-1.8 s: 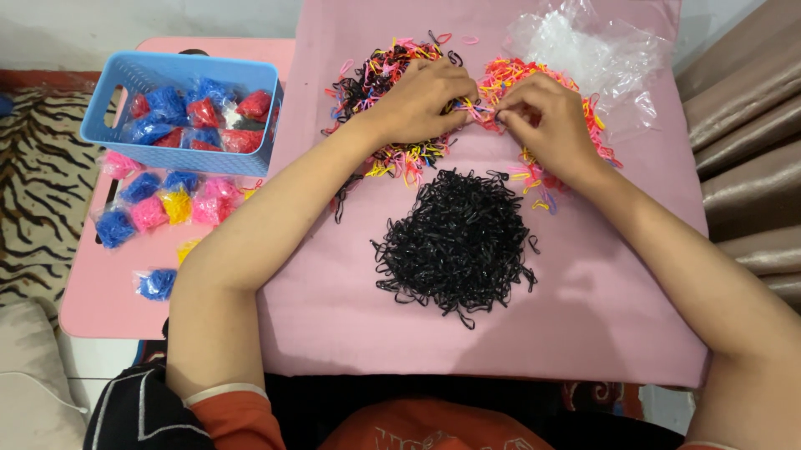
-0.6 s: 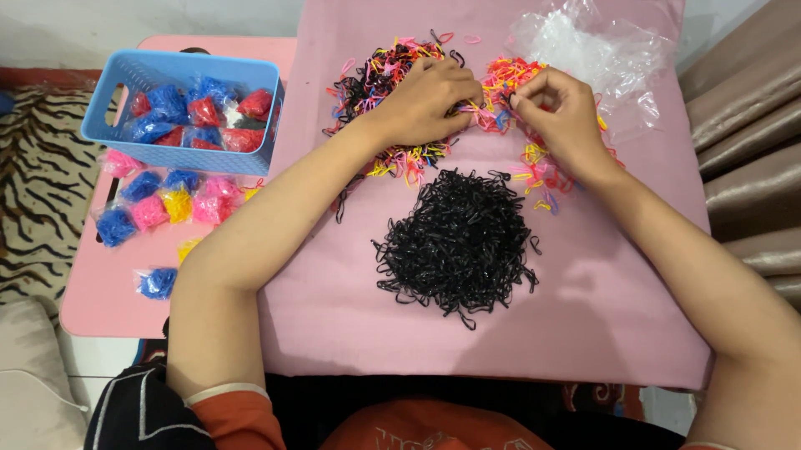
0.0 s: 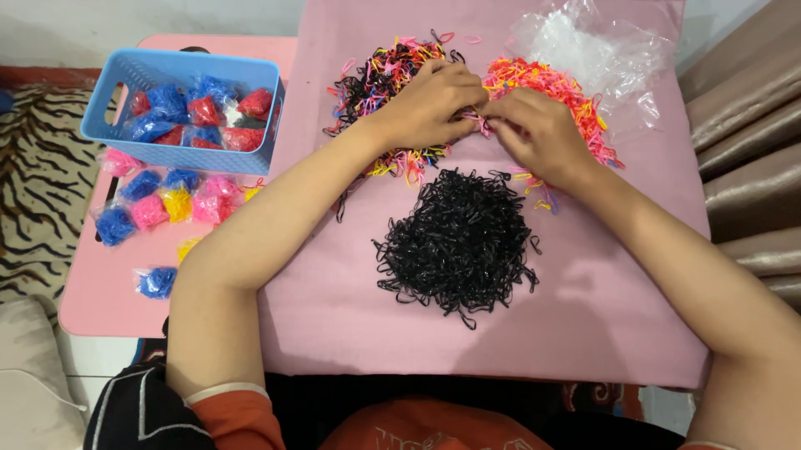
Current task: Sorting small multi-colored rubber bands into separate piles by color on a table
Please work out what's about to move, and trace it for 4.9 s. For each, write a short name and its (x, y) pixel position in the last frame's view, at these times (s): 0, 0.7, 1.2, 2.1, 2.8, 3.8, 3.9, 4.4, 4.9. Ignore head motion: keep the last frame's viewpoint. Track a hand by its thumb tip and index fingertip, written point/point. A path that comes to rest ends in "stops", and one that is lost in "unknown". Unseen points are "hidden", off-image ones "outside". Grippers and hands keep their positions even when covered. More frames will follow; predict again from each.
pink rubber band: (483, 125) (478, 146) hidden hidden hidden hidden hidden hidden hidden
black rubber band: hidden hidden hidden hidden hidden (497, 114) (496, 118) (495, 145) hidden
left hand: (478, 125)/(479, 113) (474, 114)/(476, 109) (468, 119)/(470, 102) (478, 119)/(494, 103) (481, 129)/(482, 117) (473, 121)/(477, 112) (474, 121)/(478, 113) (469, 111)/(469, 108) (482, 120)/(482, 114)
right hand: (491, 119)/(485, 114) (495, 132)/(485, 132) (492, 133)/(495, 129) (481, 149)/(484, 139) (492, 123)/(486, 115) (504, 114)/(497, 111) (501, 119)/(494, 114) (497, 130)/(491, 130) (500, 110)/(498, 105)

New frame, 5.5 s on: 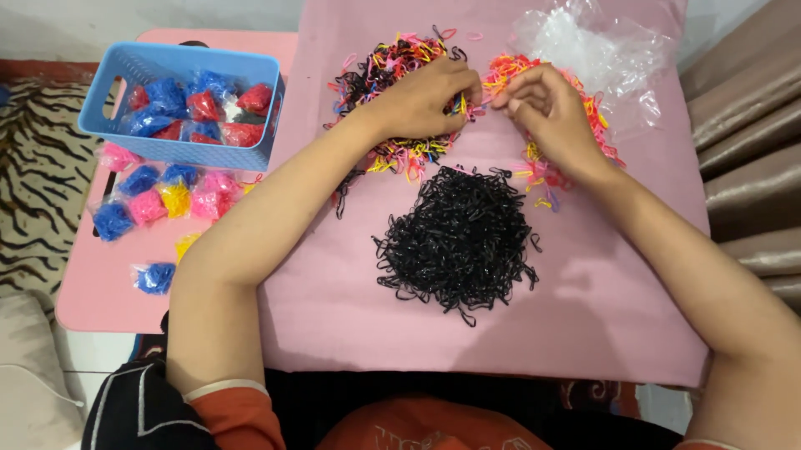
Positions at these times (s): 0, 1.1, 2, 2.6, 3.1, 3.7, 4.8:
left hand: (465, 120)/(476, 105) (470, 121)/(482, 101) (472, 108)/(475, 105) (476, 109)/(476, 105) (474, 109)/(476, 104) (484, 117)/(481, 111) (480, 109)/(484, 106)
right hand: (511, 107)/(509, 94) (513, 104)/(507, 107) (514, 99)/(512, 97) (500, 109)/(516, 111) (500, 112)/(514, 107) (498, 111)/(499, 107) (507, 109)/(498, 104)

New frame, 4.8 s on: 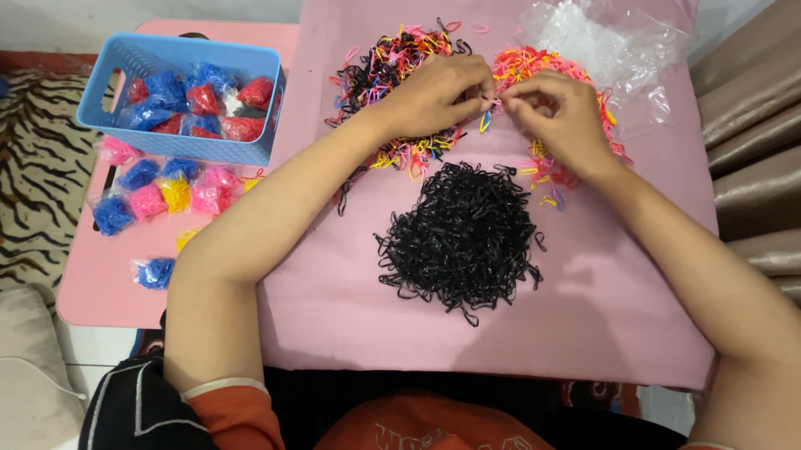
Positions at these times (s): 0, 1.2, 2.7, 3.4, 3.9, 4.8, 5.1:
left hand: (485, 103)/(488, 100) (467, 111)/(481, 97) (477, 100)/(478, 93) (487, 114)/(486, 102) (484, 107)/(484, 106) (488, 114)/(486, 86) (479, 117)/(474, 101)
right hand: (512, 103)/(502, 98) (507, 107)/(503, 98) (497, 112)/(494, 97) (502, 116)/(502, 116) (497, 120)/(496, 109) (500, 117)/(501, 114) (505, 155)/(492, 155)

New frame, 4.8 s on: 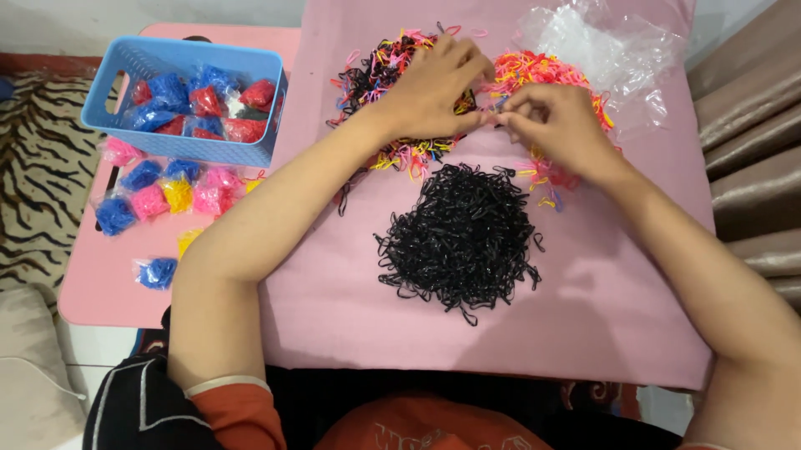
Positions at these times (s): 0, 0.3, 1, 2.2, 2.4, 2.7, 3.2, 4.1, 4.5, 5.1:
left hand: (487, 117)/(484, 90) (477, 121)/(473, 105) (485, 112)/(480, 110) (487, 112)/(488, 102) (490, 114)/(489, 106) (483, 111)/(482, 107) (495, 124)/(485, 112) (477, 126)/(474, 112) stops
right hand: (498, 120)/(500, 117) (503, 158)/(490, 158) (488, 120)/(492, 107) (491, 123)/(495, 107) (494, 116)/(501, 114) (501, 125)/(501, 120) (487, 122)/(497, 118) (493, 124)/(490, 118) (504, 111)/(502, 103) (497, 110)/(502, 106)

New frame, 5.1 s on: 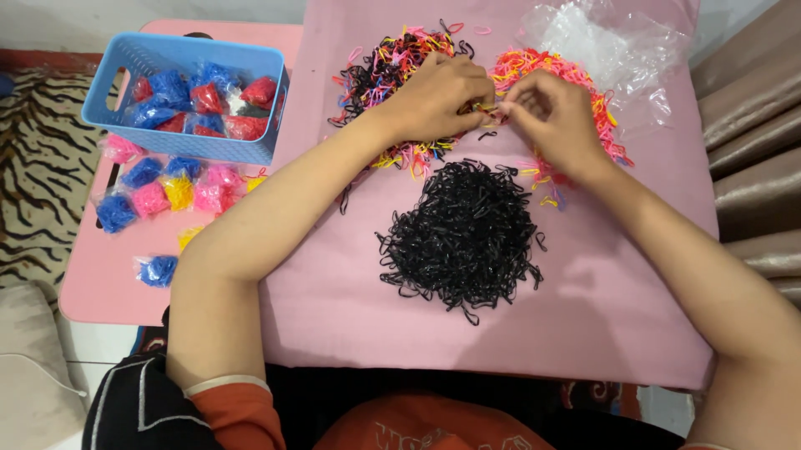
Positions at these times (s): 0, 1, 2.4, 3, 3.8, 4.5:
left hand: (485, 120)/(481, 112) (480, 113)/(474, 110) (487, 115)/(481, 112) (488, 109)/(491, 93) (477, 115)/(481, 106) (488, 111)/(487, 102)
right hand: (500, 108)/(505, 104) (493, 150)/(482, 156) (522, 88)/(532, 71) (512, 103)/(516, 104) (501, 108)/(492, 86) (505, 109)/(506, 107)

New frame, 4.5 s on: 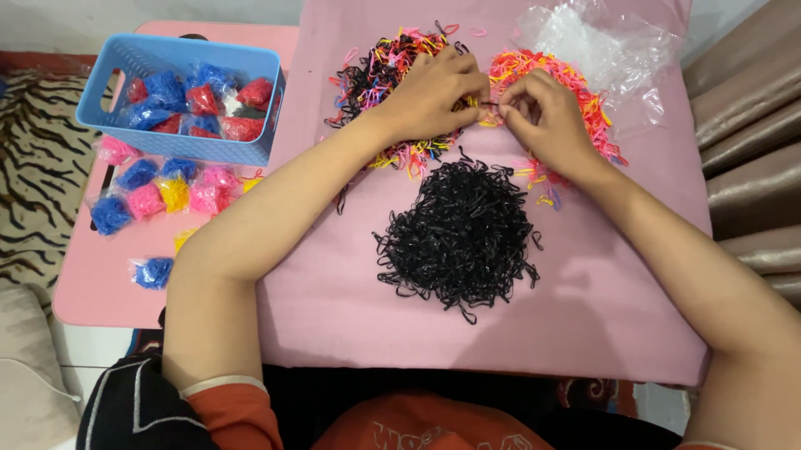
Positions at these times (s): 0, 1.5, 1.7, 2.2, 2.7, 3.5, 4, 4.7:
black rubber band: hidden hidden hidden hidden hidden hidden (480, 112) (474, 131)
left hand: (484, 111)/(483, 103) (474, 102)/(476, 91) (480, 108)/(479, 101) (482, 114)/(490, 96) (472, 100)/(486, 92) (472, 108)/(470, 100) (483, 116)/(482, 108) (462, 100)/(474, 94)
right hand: (501, 109)/(502, 107) (508, 99)/(499, 85) (491, 109)/(494, 98) (487, 118)/(492, 110) (502, 99)/(509, 101) (494, 110)/(487, 114) (488, 111)/(491, 105) (484, 137)/(484, 131)

